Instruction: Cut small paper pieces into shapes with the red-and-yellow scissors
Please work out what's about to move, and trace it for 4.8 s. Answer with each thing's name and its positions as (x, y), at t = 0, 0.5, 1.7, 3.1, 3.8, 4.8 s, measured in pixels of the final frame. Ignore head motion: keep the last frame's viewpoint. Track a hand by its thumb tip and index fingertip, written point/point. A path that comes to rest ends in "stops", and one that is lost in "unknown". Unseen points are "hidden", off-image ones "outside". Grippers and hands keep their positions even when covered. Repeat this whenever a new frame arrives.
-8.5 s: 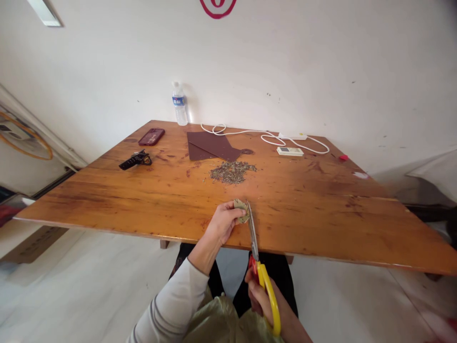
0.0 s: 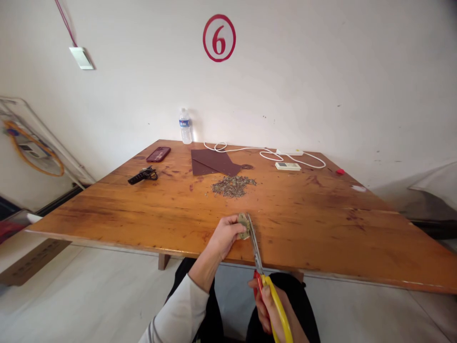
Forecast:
right hand: (263, 281)/(255, 294) (264, 280)/(255, 292) (257, 281)/(247, 291) (257, 277)/(248, 291) (263, 281)/(252, 292) (263, 284)/(255, 296)

